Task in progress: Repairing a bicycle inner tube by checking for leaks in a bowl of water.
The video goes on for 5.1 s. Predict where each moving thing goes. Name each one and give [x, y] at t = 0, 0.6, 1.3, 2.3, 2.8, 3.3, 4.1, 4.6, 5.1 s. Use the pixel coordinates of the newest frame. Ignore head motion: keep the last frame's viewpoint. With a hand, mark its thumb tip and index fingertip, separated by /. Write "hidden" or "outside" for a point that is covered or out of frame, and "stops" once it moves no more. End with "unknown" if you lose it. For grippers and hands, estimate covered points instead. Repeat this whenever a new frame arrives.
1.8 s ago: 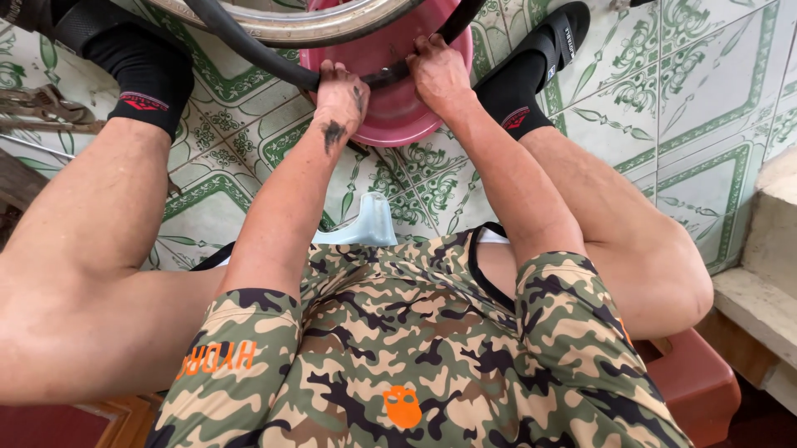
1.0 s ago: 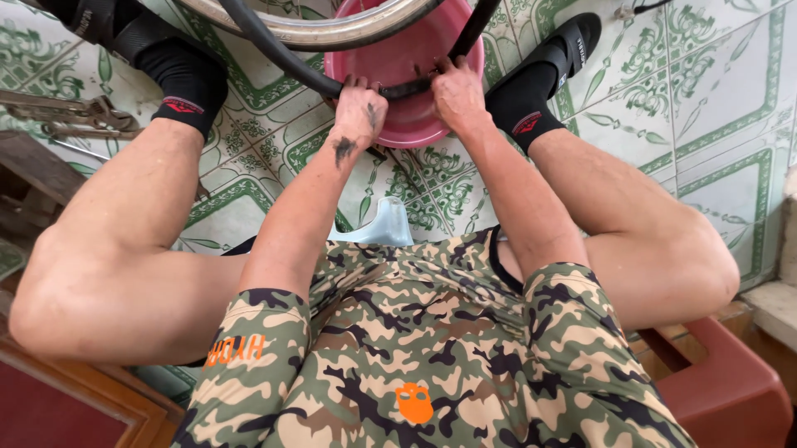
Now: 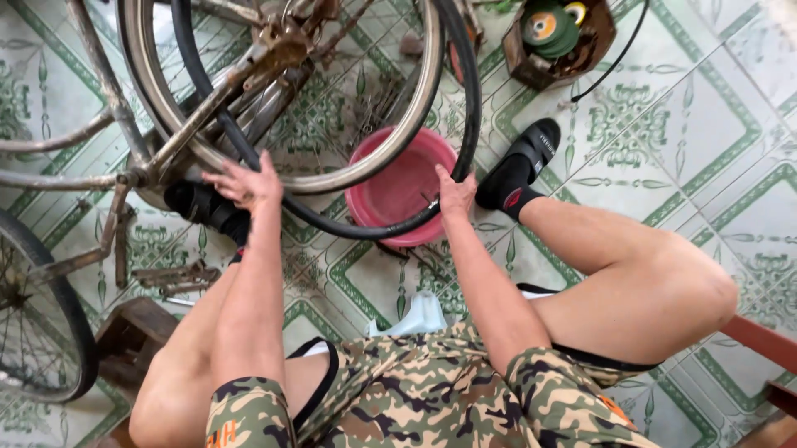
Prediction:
black bicycle inner tube: [371, 233] [385, 243] [371, 284] [403, 254] [398, 238] [402, 220] [411, 217] [411, 225] [399, 222]
left hand: [266, 154]/[223, 164] [257, 165]/[244, 172] [257, 157]/[257, 164] [315, 199]/[306, 201] [364, 247]/[364, 238] [372, 238]/[374, 238] [375, 236]/[373, 241] [376, 243]/[376, 245] [358, 240]/[362, 234]
right hand: [439, 168]/[457, 167] [478, 108]/[477, 115] [375, 163]/[382, 175] unknown

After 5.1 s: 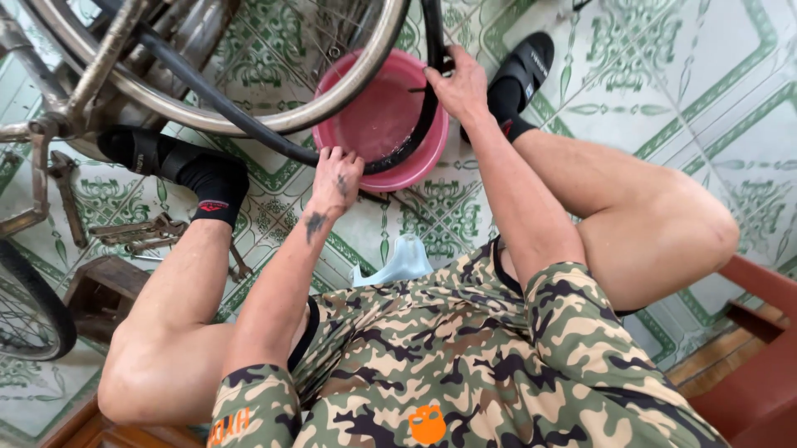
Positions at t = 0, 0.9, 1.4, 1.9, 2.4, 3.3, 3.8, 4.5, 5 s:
black bicycle inner tube: [398, 156] [371, 196] [359, 201] [433, 183] [398, 171] [407, 149] [412, 149] [413, 146] [405, 157]
left hand: [351, 174]/[356, 168] [229, 66]/[207, 77] [241, 93]/[240, 102] [329, 132]/[337, 135] [341, 140]/[302, 134] [374, 156]/[378, 158] [375, 154]/[375, 154] [373, 154]/[372, 155] [368, 168]/[366, 163]
right hand: [430, 69]/[445, 50] [389, 62]/[399, 61] [360, 57]/[401, 46] outside [432, 54]/[445, 43] [435, 84]/[445, 77] [430, 88]/[442, 81] [428, 86]/[441, 81] [446, 80]/[460, 68]

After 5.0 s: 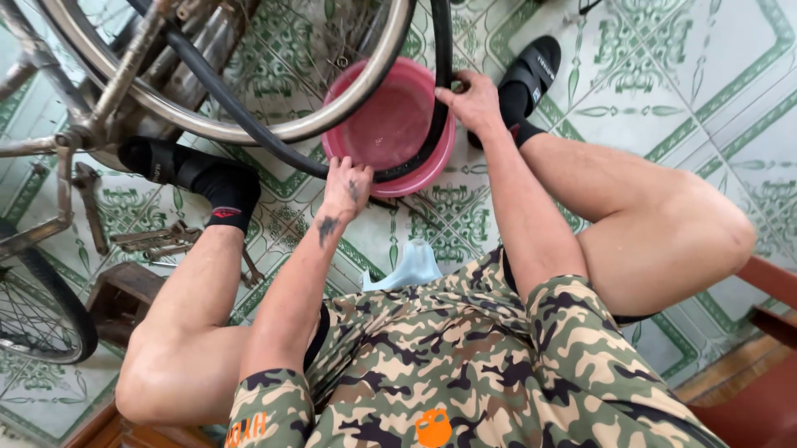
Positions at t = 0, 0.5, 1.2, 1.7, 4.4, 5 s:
black bicycle inner tube: [401, 171] [376, 176] [372, 215] [356, 235] [373, 141] [392, 144]
left hand: [366, 182]/[364, 178] [269, 85]/[235, 86] [254, 93]/[218, 85] [273, 139]/[234, 134] [350, 164]/[351, 167] [357, 157]/[359, 155]
right hand: [437, 94]/[451, 81] [453, 74]/[464, 65] [424, 138]/[429, 149] [349, 95]/[374, 100] unknown

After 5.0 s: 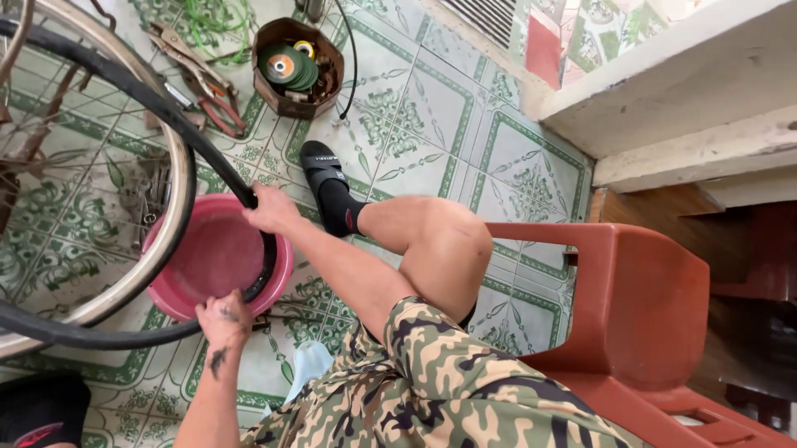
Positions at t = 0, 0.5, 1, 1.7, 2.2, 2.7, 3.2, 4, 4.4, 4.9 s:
black bicycle inner tube: [265, 274] [250, 270] [249, 281] [117, 331] stops
left hand: [239, 301]/[241, 299] [239, 295]/[228, 290] [237, 285]/[225, 282] [215, 274]/[217, 269] [223, 273]/[242, 268] [210, 273]/[227, 249] [214, 280]/[227, 265] [204, 291]/[213, 288] [207, 286]/[221, 278] [245, 282]/[250, 275]
right hand: [246, 206]/[253, 191] [253, 185]/[262, 169] [291, 173]/[271, 189] [255, 206]/[262, 204] [220, 257]/[237, 262] [208, 249]/[213, 262] [212, 258]/[218, 258] [223, 260]/[224, 261] [232, 258]/[229, 277] [232, 235]/[211, 251]

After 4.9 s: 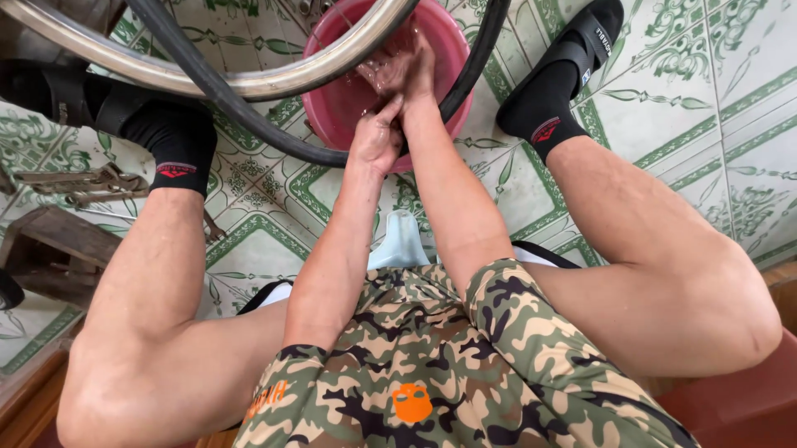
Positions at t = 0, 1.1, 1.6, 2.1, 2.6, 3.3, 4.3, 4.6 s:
left hand: [397, 96]/[403, 87] [370, 52]/[383, 61] [356, 66]/[371, 61] [374, 63]/[395, 63] [325, 76]/[358, 46] [357, 54]/[375, 45] [385, 48]/[389, 54] [386, 71]/[381, 40]
right hand: [417, 22]/[377, 23] [389, 52]/[368, 54] [362, 67]/[365, 79] [369, 48]/[362, 71] [345, 65]/[362, 39] [365, 60]/[365, 52] [376, 119]/[363, 61] [383, 120]/[362, 43]

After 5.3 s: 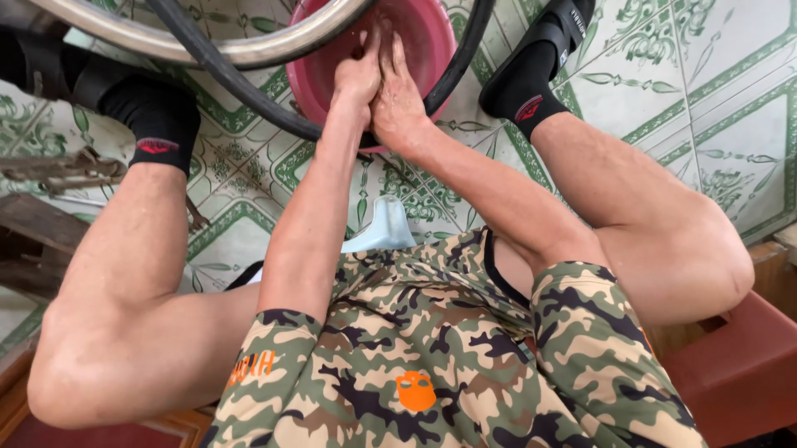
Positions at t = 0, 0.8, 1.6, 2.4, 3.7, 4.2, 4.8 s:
left hand: [383, 44]/[377, 53] [333, 63]/[349, 57] [341, 46]/[355, 43] [324, 54]/[336, 48] [332, 50]/[352, 37] [328, 44]/[342, 32] [364, 40]/[374, 27]
right hand: [366, 106]/[354, 57] [377, 44]/[385, 51] [371, 34]/[379, 35] [372, 75]/[372, 90] [386, 51]/[378, 64] [371, 62]/[381, 89] [371, 59]/[385, 73]

